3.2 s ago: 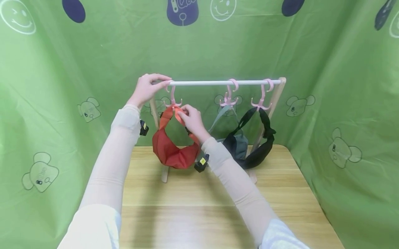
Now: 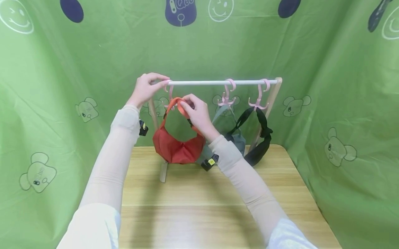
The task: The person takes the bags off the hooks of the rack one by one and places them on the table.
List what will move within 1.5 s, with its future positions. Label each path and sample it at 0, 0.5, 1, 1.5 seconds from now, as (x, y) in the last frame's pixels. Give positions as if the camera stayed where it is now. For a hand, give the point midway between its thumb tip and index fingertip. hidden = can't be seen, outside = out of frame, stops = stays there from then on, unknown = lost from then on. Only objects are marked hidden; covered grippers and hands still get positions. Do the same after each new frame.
red waist bag with orange strap: (179, 149) (182, 153) (185, 156) (185, 155)

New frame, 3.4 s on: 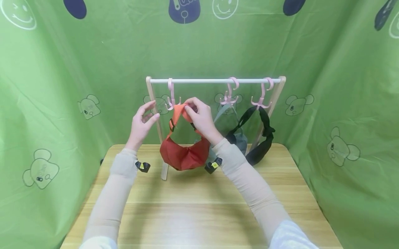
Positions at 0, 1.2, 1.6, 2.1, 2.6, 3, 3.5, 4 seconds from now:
red waist bag with orange strap: hidden (183, 157) (179, 157) (174, 156) (170, 152) (168, 153) (166, 155) (161, 158)
left hand: (167, 108) (181, 131) (178, 128) (173, 122) (170, 115) (166, 111) (161, 112) (154, 115)

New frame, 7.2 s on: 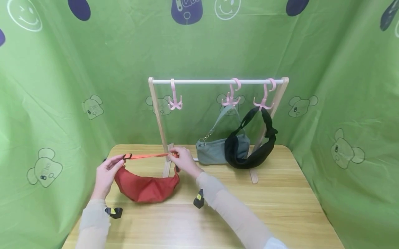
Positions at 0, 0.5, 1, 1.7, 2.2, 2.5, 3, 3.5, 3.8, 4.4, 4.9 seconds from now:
left hand: (135, 158) (137, 153) (138, 152) (135, 155) (132, 158) (131, 160) (131, 162) (129, 165) (128, 166) (128, 162) (133, 159)
right hand: (179, 152) (180, 151) (178, 153) (179, 160) (180, 164) (181, 164) (180, 165) (181, 166) (183, 166) (187, 167) (196, 167)

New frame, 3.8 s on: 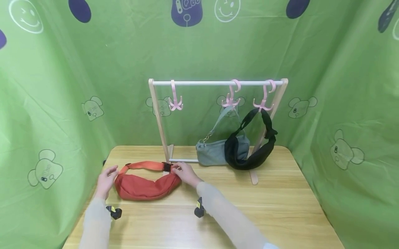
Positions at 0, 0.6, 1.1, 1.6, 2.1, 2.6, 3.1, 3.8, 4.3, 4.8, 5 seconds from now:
left hand: (128, 167) (128, 164) (133, 161) (142, 159) (156, 154) (172, 148) (181, 139) (198, 128) (207, 122) (214, 120) (217, 119)
right hand: (183, 168) (187, 168) (196, 168) (208, 167) (220, 161) (231, 151) (241, 136) (254, 113) (259, 93) (252, 78) (249, 77)

